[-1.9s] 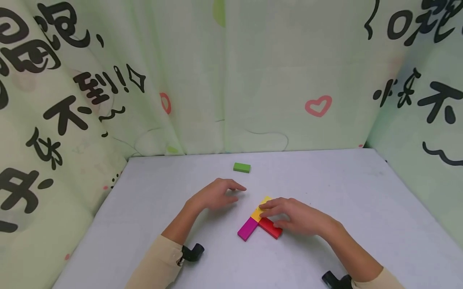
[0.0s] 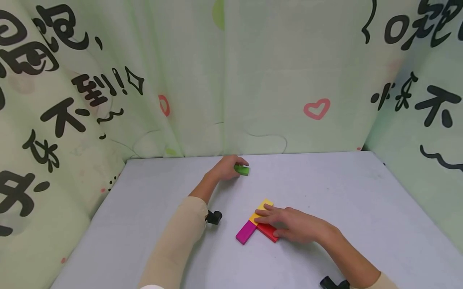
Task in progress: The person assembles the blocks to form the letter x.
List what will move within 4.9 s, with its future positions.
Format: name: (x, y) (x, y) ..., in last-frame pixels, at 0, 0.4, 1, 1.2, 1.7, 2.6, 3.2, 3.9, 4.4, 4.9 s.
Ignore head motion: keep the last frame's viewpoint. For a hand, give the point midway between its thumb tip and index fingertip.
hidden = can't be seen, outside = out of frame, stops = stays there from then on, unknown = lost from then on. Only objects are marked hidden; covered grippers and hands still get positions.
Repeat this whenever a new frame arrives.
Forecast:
green rectangular block: (242, 170) (242, 170) (242, 172) (243, 175) (240, 180) (240, 193) (241, 201) (243, 208) stops
left hand: (249, 170) (248, 169) (248, 172) (249, 174) (248, 179) (248, 192) (249, 201) (252, 208) stops

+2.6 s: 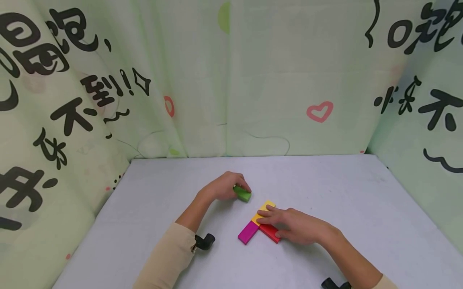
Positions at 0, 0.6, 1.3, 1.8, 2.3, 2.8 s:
green rectangular block: (242, 193) (244, 202) (246, 209) stops
left hand: (250, 193) (252, 202) (254, 208) stops

